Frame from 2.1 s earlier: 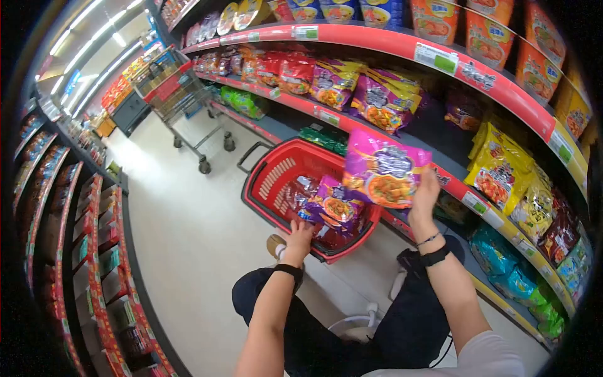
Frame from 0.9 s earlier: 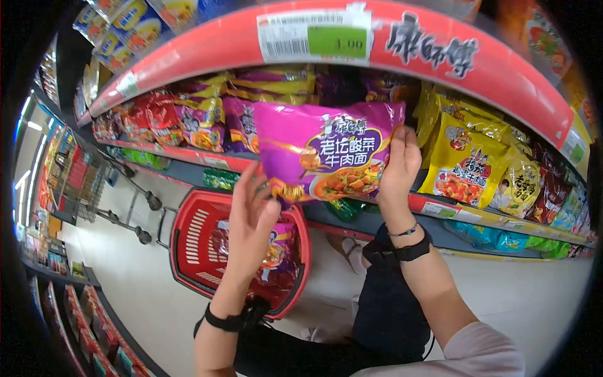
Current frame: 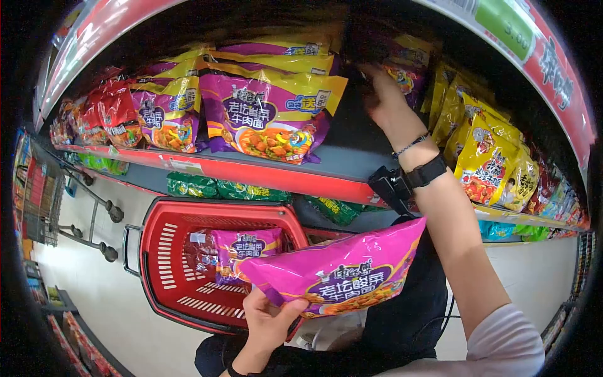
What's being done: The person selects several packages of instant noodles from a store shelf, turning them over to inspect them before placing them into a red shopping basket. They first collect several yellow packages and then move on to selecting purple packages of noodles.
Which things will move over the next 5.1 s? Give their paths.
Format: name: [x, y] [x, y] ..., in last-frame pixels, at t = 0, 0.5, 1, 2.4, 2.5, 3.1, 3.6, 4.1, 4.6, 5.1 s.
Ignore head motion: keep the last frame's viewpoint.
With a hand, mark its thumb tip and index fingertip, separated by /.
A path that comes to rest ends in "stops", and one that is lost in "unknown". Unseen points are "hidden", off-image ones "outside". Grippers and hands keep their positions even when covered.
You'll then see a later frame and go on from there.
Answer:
purple noodle packet: [337, 273] [351, 271] [300, 230] [394, 80] [393, 70] stops
purple noodle packet: [248, 253] [248, 253] [248, 253] [248, 253] [248, 253] [251, 243] [230, 266] [221, 286] [247, 274] [262, 246]
purple noodle packet: [400, 68] [390, 58] [436, 75] hidden hidden hidden hidden hidden hidden hidden
left hand: [306, 302]/[295, 282] [318, 298]/[310, 281] [280, 276]/[262, 258] [398, 108]/[398, 91] [398, 141]/[397, 119] [233, 258]/[224, 259] [213, 278]/[216, 268] [168, 302]/[179, 272] [181, 281]/[197, 255] [229, 274]/[228, 246]
right hand: [356, 66]/[357, 60] [410, 71]/[413, 64] [379, 232]/[363, 181] [431, 115]/[442, 97] [437, 127]/[443, 108] [265, 293]/[258, 280] [261, 244]/[258, 223] [266, 275]/[247, 256] [302, 214]/[279, 211] [327, 180]/[305, 182]

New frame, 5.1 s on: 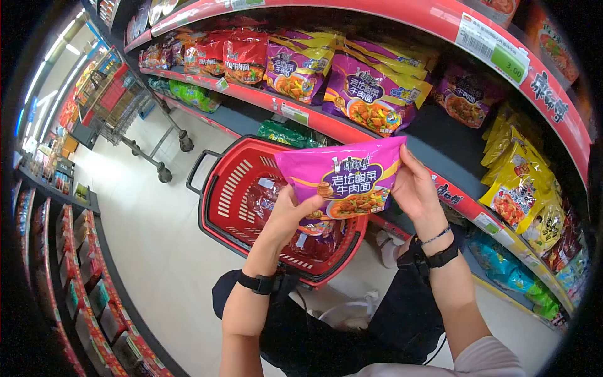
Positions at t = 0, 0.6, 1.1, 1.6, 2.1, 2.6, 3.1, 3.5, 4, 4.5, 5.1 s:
purple noodle packet: [344, 179] [330, 168] [322, 161] [322, 163] [401, 155] [458, 108] [461, 108] stops
purple noodle packet: [318, 227] [318, 227] [318, 227] [318, 227] [318, 227] [318, 227] [318, 227] [309, 208] [315, 210] [291, 186] [304, 186]
left hand: [314, 186]/[317, 171] [303, 182]/[304, 171] [291, 173]/[296, 162] [298, 179]/[293, 162] [378, 161]/[367, 132] [455, 123]/[449, 106] [448, 145]/[452, 130] [299, 194]/[282, 183] [301, 208]/[292, 207] [260, 194]/[264, 188] [261, 178]/[276, 174]
right hand: [406, 146]/[391, 142] [389, 160]/[386, 155] [381, 173]/[381, 164] [376, 178]/[379, 154] [440, 168]/[457, 154] [486, 132]/[492, 127] [477, 128]/[490, 120] [334, 208]/[329, 194] [325, 216]/[323, 202] [330, 183]/[337, 171] [346, 173]/[346, 166]

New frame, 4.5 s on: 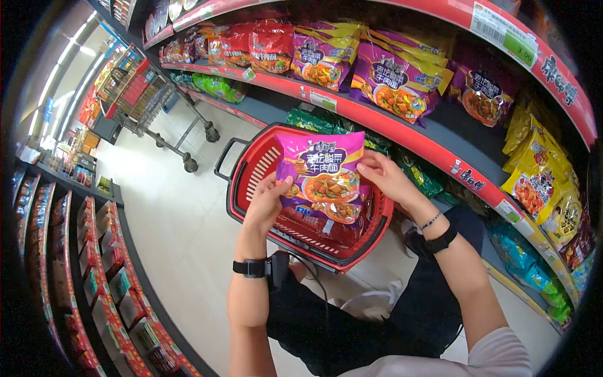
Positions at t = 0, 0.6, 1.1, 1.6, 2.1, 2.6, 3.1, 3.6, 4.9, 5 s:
purple noodle packet: [321, 169] [334, 168] [344, 165] [352, 164] [353, 160] [361, 158] [417, 144] [479, 107] [483, 99] [483, 99]
left hand: [291, 176]/[294, 171] [292, 160]/[307, 157] [306, 158]/[318, 157] [314, 153]/[327, 155] [313, 148]/[326, 149] [338, 159]/[336, 149] [399, 158]/[390, 149] [470, 104]/[461, 80] [326, 190]/[319, 191] [326, 191]/[315, 192]
right hand: [359, 166]/[365, 155] [375, 155]/[375, 149] [393, 144]/[394, 144] [396, 152]/[404, 157] [402, 151]/[408, 155] [412, 149]/[415, 156] [478, 145]/[478, 143] [517, 132]/[517, 130] [348, 251]/[348, 250] [341, 251]/[342, 247]

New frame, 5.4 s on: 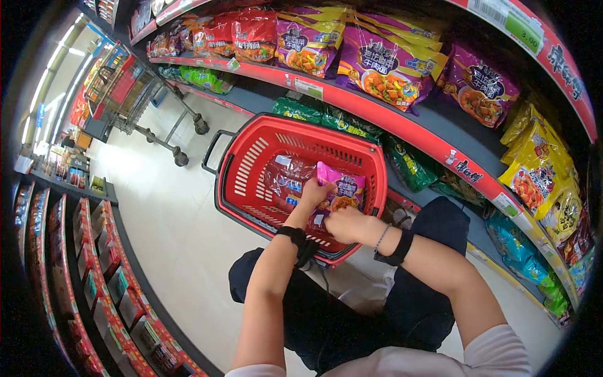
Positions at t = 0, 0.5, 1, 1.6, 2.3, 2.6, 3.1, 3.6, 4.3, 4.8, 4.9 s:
purple noodle packet: [341, 190] [300, 181] [310, 177] [326, 173] [324, 173] [331, 155] [492, 116] [479, 101] stops
left hand: [334, 184]/[324, 182] [269, 174]/[279, 173] [272, 175]/[285, 171] [278, 170]/[293, 165] [275, 172]/[277, 163] [278, 157]/[284, 146] [441, 175]/[446, 137] [466, 166]/[476, 132] [431, 183]/[425, 140] [364, 238]/[360, 213] [363, 234]/[362, 210]
right hand: [338, 233]/[337, 229] [343, 165]/[351, 148] [353, 154]/[348, 155] [371, 146]/[367, 147] [380, 148]/[376, 134] [369, 178]/[377, 151] [501, 151]/[514, 146] [493, 133]/[518, 128] [485, 135]/[513, 115] [393, 120]/[421, 95] [398, 110]/[432, 88]

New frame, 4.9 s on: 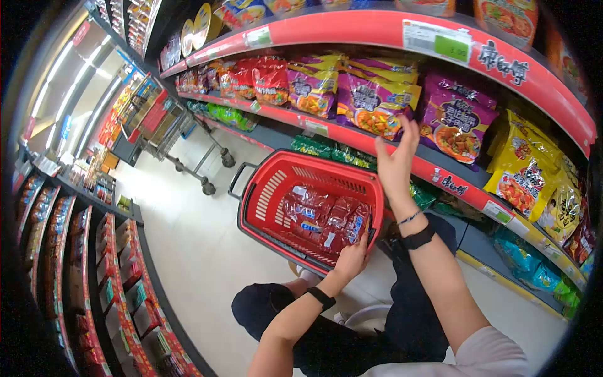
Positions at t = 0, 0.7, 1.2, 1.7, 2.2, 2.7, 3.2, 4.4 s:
purple and yellow noodle packet: [376, 106] [367, 107] [338, 139] [319, 179] [318, 205] [321, 205] [287, 186] [287, 186]
purple and yellow noodle packet: [381, 73] [381, 73] [381, 73] [381, 73] [381, 73] [381, 73] [381, 73] [329, 151]
left hand: [367, 251]/[364, 230] [362, 209]/[353, 181] [290, 155]/[294, 146] [295, 177]/[306, 177] [306, 204]/[311, 204] [312, 199]/[313, 198] [335, 186]/[339, 181] [294, 168]/[304, 165]
right hand: [380, 139]/[406, 117] [384, 115]/[402, 112] [377, 139]/[387, 129] [363, 163]/[359, 163] [340, 206]/[339, 203] [337, 201]/[336, 201] [387, 114]/[406, 96] [359, 133]/[360, 133]

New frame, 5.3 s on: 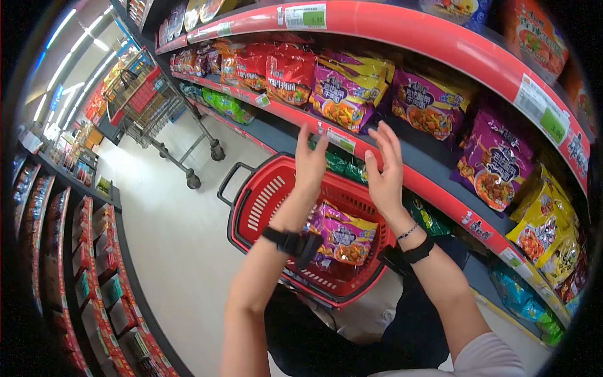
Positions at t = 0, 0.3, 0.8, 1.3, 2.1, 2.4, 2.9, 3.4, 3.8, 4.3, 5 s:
purple and yellow noodle packet: [343, 98] [346, 95] [342, 130] [346, 229] [348, 229] [348, 229] [348, 229] hidden hidden hidden hidden
purple and yellow noodle packet: hidden hidden [350, 85] [350, 85] [350, 84] [364, 92] [337, 128] [351, 221] stops
purple and yellow noodle packet: hidden hidden hidden hidden hidden [361, 75] [361, 75] [361, 75] [361, 75] [362, 77] [368, 125]
left hand: [325, 135]/[307, 124] [320, 86]/[307, 81] [304, 118]/[304, 114] [329, 211]/[323, 206] [332, 83]/[319, 79] [343, 98]/[331, 90] [315, 133]/[296, 114] [334, 206]/[327, 205] [337, 180]/[322, 161] [344, 71]/[336, 71] [318, 103]/[318, 107]
right hand: [370, 152]/[372, 133] [359, 136]/[368, 111] [383, 146]/[379, 137] [353, 220]/[360, 217] [361, 117]/[371, 95] [378, 107]/[403, 93] [385, 129]/[391, 121] [378, 205]/[382, 204] [378, 140]/[379, 130] [363, 109]/[375, 90] [393, 126]/[392, 116]

